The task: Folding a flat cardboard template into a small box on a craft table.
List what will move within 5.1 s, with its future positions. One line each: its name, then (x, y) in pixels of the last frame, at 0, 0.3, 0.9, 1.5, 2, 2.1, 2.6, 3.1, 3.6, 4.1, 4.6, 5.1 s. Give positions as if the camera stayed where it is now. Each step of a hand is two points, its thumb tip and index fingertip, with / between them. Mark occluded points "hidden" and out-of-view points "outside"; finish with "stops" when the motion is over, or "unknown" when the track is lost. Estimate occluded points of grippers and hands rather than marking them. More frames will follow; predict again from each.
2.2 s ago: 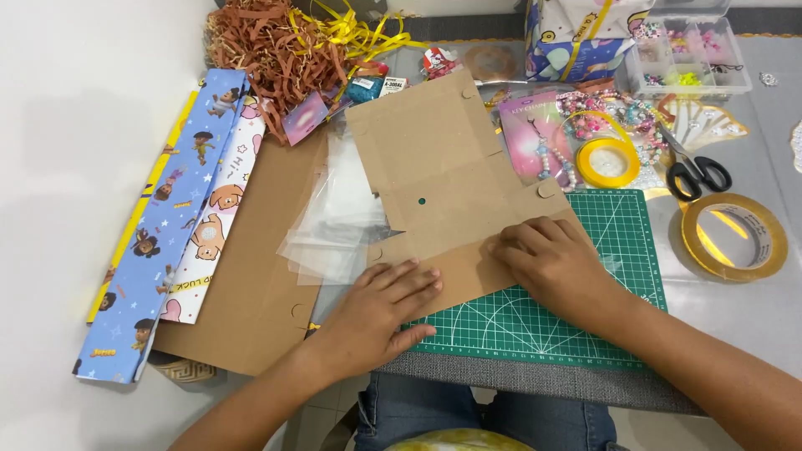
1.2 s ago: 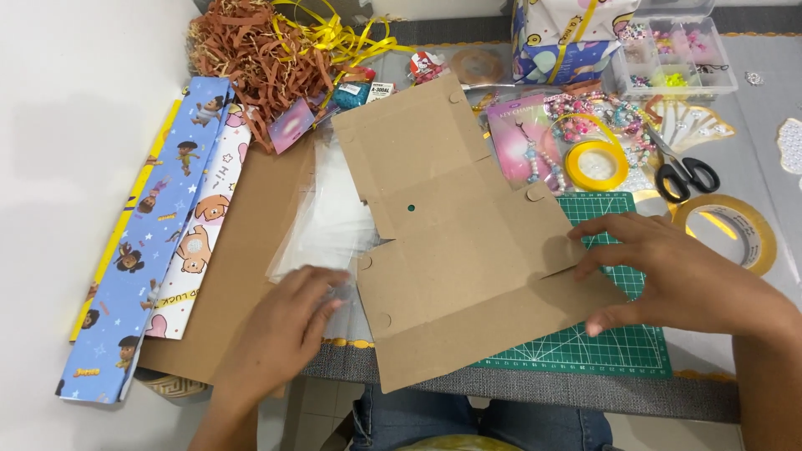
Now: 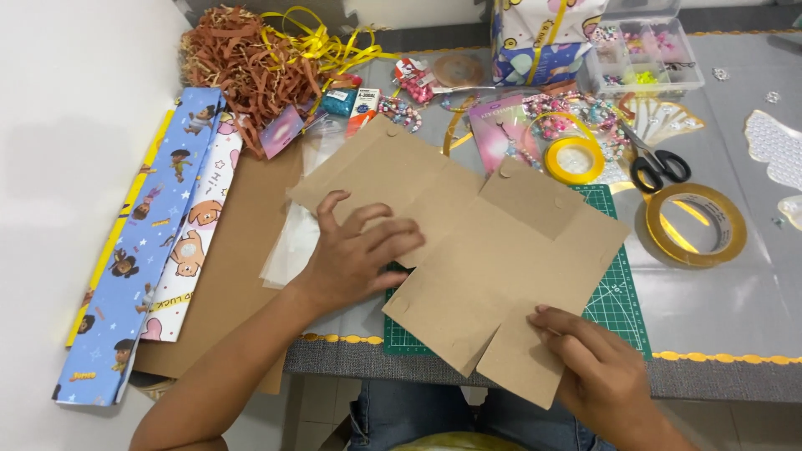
brown cardboard box template: (461, 241) (460, 220) (460, 225) (453, 223) (452, 206) (450, 210) (446, 215) (442, 212) (438, 221) (430, 203) (426, 196) (422, 175)
left hand: (415, 273)/(419, 238) (433, 270)/(428, 263) (419, 264)/(429, 266) (411, 280)/(419, 274) (420, 272)/(416, 273) (410, 268)/(417, 270) (397, 277)/(412, 279) (396, 285)/(436, 272) (404, 286)/(435, 268) (398, 279)/(427, 274) (404, 261)/(417, 267) (437, 247)/(443, 231)
right hand: (545, 350)/(548, 342) (557, 329)/(563, 310) (540, 292)/(523, 255) (573, 283)/(552, 273) (538, 258)/(526, 244) (552, 289)/(530, 234) (599, 236)/(595, 200) (584, 239)/(593, 244) (558, 306)/(551, 245) (517, 297)/(507, 284) (518, 260)/(514, 256) (468, 252)/(464, 246)

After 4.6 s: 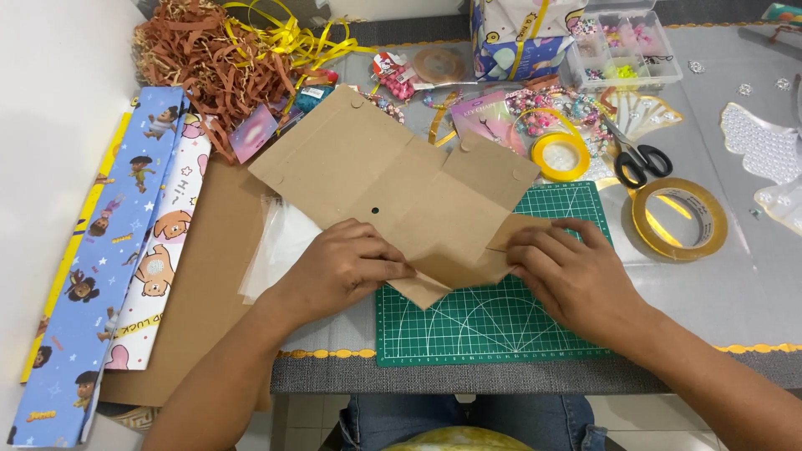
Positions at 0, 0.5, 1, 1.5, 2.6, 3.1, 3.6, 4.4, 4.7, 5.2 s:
brown cardboard box template: (416, 200) (412, 179) (416, 169) (410, 167) (398, 176) stops
left hand: (396, 270)/(410, 275) (430, 255)/(437, 238) (430, 263)/(435, 232) (457, 239)/(457, 233) (455, 206)/(463, 221) (483, 216)/(485, 211) (477, 215)/(486, 216) (474, 214)/(489, 214) (477, 219)/(493, 219) (485, 231)/(492, 213)
right hand: (513, 264)/(509, 259) (463, 258)/(459, 253) (478, 255)/(479, 249) (474, 247)/(480, 239) (490, 223)/(489, 212) (501, 227)/(499, 226) (500, 232)/(497, 242) (502, 245)/(496, 245) (506, 233)/(495, 236) (498, 220)/(498, 219)

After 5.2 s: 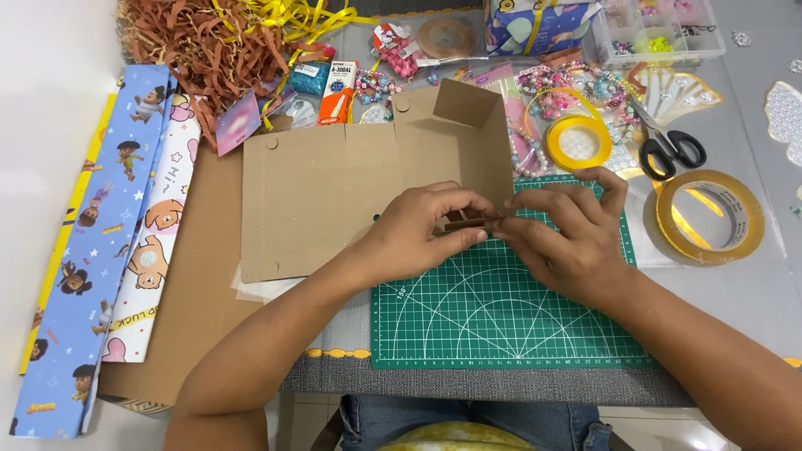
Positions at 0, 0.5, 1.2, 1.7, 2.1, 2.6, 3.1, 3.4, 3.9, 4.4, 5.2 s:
brown cardboard box template: (391, 173) (392, 173) (388, 180) (388, 167) (401, 170) (409, 168) (405, 166) (399, 161) (408, 173) (411, 172) (423, 177)
left hand: (487, 233)/(496, 213) (480, 226)/(490, 217) (370, 297)/(395, 235) (366, 228)/(375, 221) (384, 216)/(392, 217) (432, 223)/(436, 227) (361, 235)/(380, 223) (370, 219)/(372, 217) (444, 227)/(451, 204) (425, 232)/(423, 233) (443, 227)/(446, 228)
right hand: (502, 220)/(502, 220) (505, 221)/(518, 214) (477, 233)/(478, 211) (459, 215)/(452, 218) (466, 226)/(453, 229) (453, 231)/(463, 230) (452, 221)/(447, 225) (450, 224)/(443, 230) (441, 232)/(451, 226) (445, 230)/(452, 227) (455, 237)/(471, 255)

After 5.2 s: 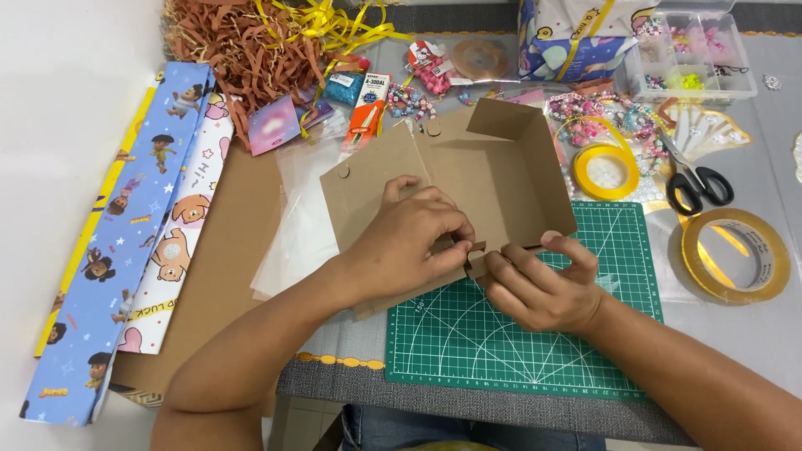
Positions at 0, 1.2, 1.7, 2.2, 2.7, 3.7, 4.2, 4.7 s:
left hand: (468, 246)/(470, 248) (468, 250)/(471, 253) (468, 248)/(472, 249) (473, 256)/(467, 249) (463, 268)/(452, 244) (456, 259)/(459, 251) (464, 255)/(472, 252) (468, 253)/(474, 232)
right hand: (479, 257)/(493, 277) (476, 264)/(484, 274) (488, 260)/(484, 266) (483, 251)/(483, 267) (473, 254)/(480, 249) (476, 253)/(485, 256) (477, 247)/(494, 261) (493, 246)/(503, 235)

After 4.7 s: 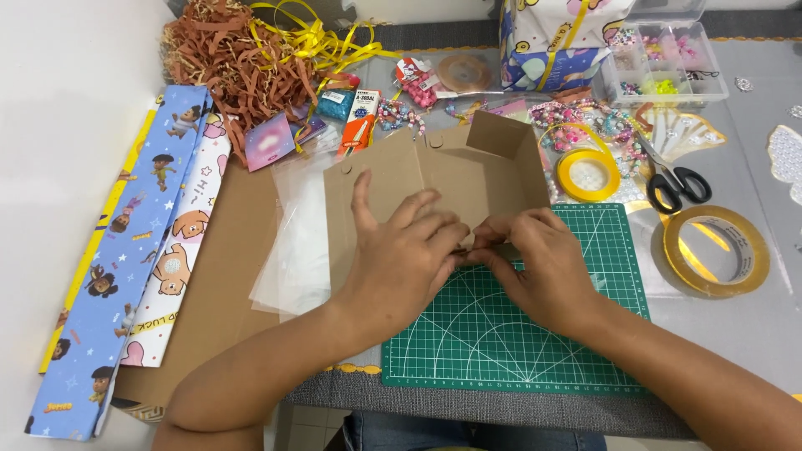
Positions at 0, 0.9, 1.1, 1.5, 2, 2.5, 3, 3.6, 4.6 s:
brown cardboard box template: (441, 193) (431, 222) (437, 228) (432, 211) (434, 207) (469, 204) (457, 192) (470, 183) (476, 181)
left hand: (455, 257)/(459, 236) (403, 280)/(414, 278) (378, 258)/(386, 257) (499, 346)/(493, 256) (391, 275)/(411, 296) (371, 251)/(369, 264) (409, 259)/(407, 255) (403, 235)/(405, 234) (426, 232)/(431, 222)
right hand: (479, 250)/(488, 239) (538, 184)/(535, 169) (540, 165)/(517, 171) (514, 190)/(505, 175) (488, 225)/(495, 209) (487, 262)/(510, 265) (457, 293)/(459, 286) (514, 210)/(498, 212) (457, 295)/(464, 259)

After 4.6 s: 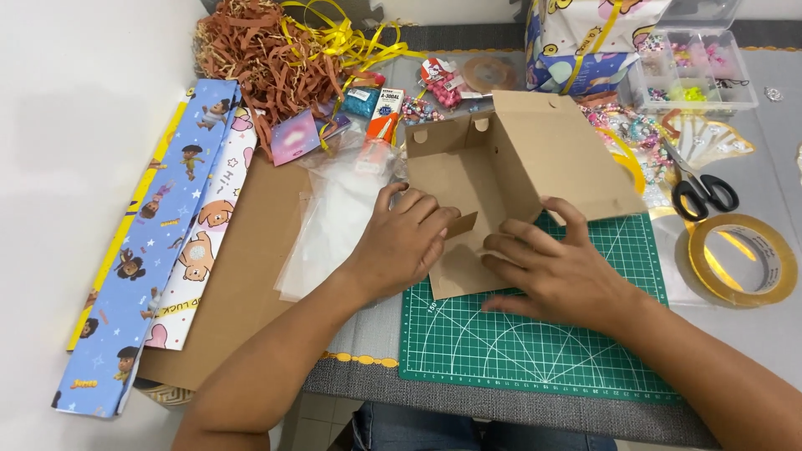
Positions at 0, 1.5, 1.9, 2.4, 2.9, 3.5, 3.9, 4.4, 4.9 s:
brown cardboard box template: (501, 182) (494, 165) (503, 173) (502, 173) (500, 175) (506, 175) (515, 180) stops
left hand: (449, 230)/(453, 221) (453, 229)/(458, 229) (465, 243)/(464, 241) (464, 241)/(462, 237) (465, 282)/(467, 228) (456, 249)/(466, 241) (463, 247)/(470, 240) (465, 247)/(471, 247) (464, 246)/(470, 249)
right hand: (477, 294)/(486, 259) (494, 220)/(498, 220) (483, 239)/(493, 220) (506, 232)/(514, 210) (504, 225)/(498, 223) (475, 250)/(470, 262) (484, 251)/(490, 268) (483, 239)/(488, 263) (480, 248)/(491, 267)

